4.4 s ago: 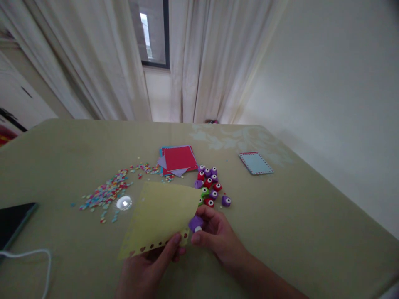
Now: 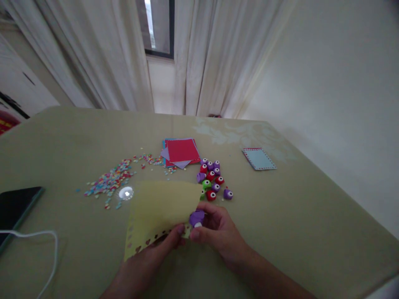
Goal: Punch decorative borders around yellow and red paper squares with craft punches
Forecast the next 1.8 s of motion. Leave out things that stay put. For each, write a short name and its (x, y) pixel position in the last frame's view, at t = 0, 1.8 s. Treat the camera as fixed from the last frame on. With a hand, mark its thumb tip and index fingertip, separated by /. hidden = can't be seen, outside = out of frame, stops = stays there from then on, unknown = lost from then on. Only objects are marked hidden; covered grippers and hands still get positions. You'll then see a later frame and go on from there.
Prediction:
bunch of colorful craft punches: (211, 179) (206, 190)
right hand: (189, 236)/(189, 212) (188, 181)/(188, 177)

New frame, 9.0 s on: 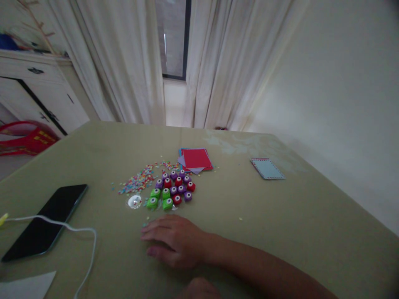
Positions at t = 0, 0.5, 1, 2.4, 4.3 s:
yellow paper square: hidden hidden (190, 209) (195, 213) (242, 271)
purple craft punch: hidden hidden hidden (225, 207) (217, 195)
right hand: (149, 255)/(142, 240) (163, 208)/(161, 198) (203, 222)/(196, 213) (222, 222)/(208, 207) (215, 200)/(212, 190)

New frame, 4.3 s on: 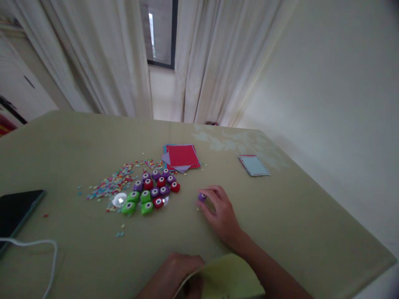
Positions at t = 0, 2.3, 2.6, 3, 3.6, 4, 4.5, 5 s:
yellow paper square: (224, 276) hidden (173, 214) (173, 215) (174, 214) (173, 216) (173, 218) hidden
purple craft punch: (202, 197) (204, 182) stops
red craft punch: (175, 187) (201, 211) stops
right hand: (200, 201)/(197, 191) (201, 215)/(193, 222) (198, 212)/(196, 226) (196, 212)/(194, 224) (195, 218)/(190, 225) (196, 214)/(193, 225) (195, 213)/(189, 220) (194, 216)/(186, 222)

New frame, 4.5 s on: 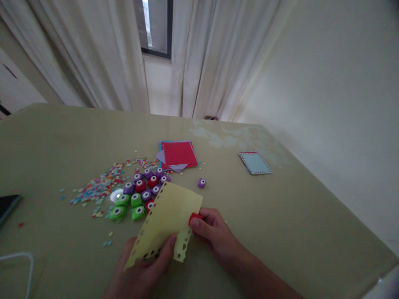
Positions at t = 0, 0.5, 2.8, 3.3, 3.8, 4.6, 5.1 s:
yellow paper square: (168, 221) hidden (132, 214) (154, 220) (162, 221) (166, 221) (166, 224)
red craft punch: (195, 220) (196, 220) (218, 187) stops
red craft punch: (150, 205) (150, 205) (188, 211) (192, 217) stops
right hand: (190, 221)/(184, 225) (189, 225)/(181, 228) (179, 224)/(185, 205) (185, 228)/(182, 213) (189, 217)/(185, 219) stops

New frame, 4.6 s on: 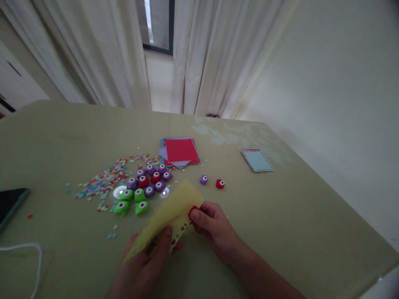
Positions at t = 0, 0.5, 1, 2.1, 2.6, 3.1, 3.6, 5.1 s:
yellow paper square: (168, 216) (169, 219) (159, 204) (162, 209) (164, 209) (165, 210) (168, 206) (187, 217)
red craft punch: (194, 213) (194, 213) (198, 209) (206, 196) stops
left hand: (167, 230)/(168, 235) (171, 228)/(177, 242) (164, 221)/(169, 239) (165, 225)/(170, 249) (163, 225)/(170, 245) (169, 225)/(169, 250) (169, 220)/(122, 193) (171, 228)/(172, 231)
right hand: (190, 212)/(186, 217) (189, 213)/(185, 215) (191, 221)/(195, 208) (192, 221)/(190, 218) (197, 214)/(198, 221) (198, 213)/(201, 223) (195, 220)/(194, 227) (195, 219)/(195, 224)

